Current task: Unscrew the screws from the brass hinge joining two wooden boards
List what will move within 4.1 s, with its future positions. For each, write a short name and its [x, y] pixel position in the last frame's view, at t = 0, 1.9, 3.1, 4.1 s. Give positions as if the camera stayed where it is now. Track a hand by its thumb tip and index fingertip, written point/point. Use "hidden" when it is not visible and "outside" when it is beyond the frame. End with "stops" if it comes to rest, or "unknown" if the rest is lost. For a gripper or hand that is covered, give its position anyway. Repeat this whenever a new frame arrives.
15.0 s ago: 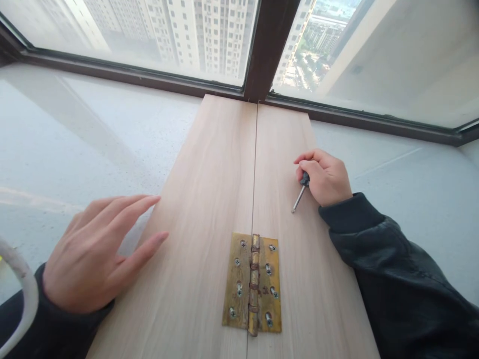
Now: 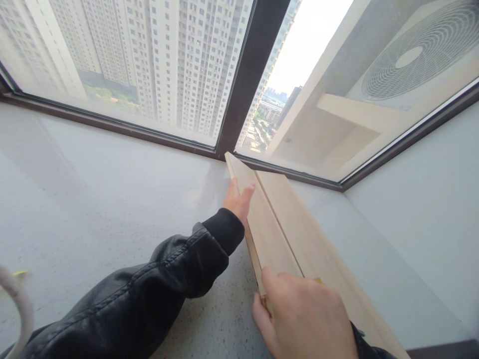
black-handled screwdriver: hidden [332, 267] [288, 258] [268, 246]
hinged pair of wooden boards: [281, 249] [188, 238] stops
left hand: [251, 185]/[243, 178] [224, 211]/[220, 192] [124, 280]/[138, 240] [105, 266]/[114, 230]
right hand: [262, 289]/[275, 305] [307, 255]/[311, 252] [269, 249]/[274, 247] [251, 238]/[259, 239]

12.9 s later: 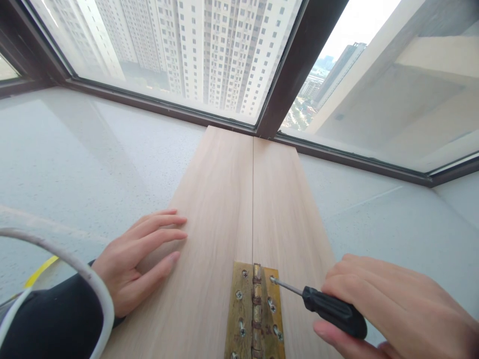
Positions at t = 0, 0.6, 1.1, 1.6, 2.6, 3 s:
black-handled screwdriver: [320, 303] [322, 301] [323, 299] [318, 288] [315, 283] [319, 294]
right hand: [311, 315]/[329, 310] [288, 314]/[311, 287] [292, 302]/[329, 302] [280, 296]/[312, 281] [329, 299]/[325, 280] [284, 293]/[299, 269]

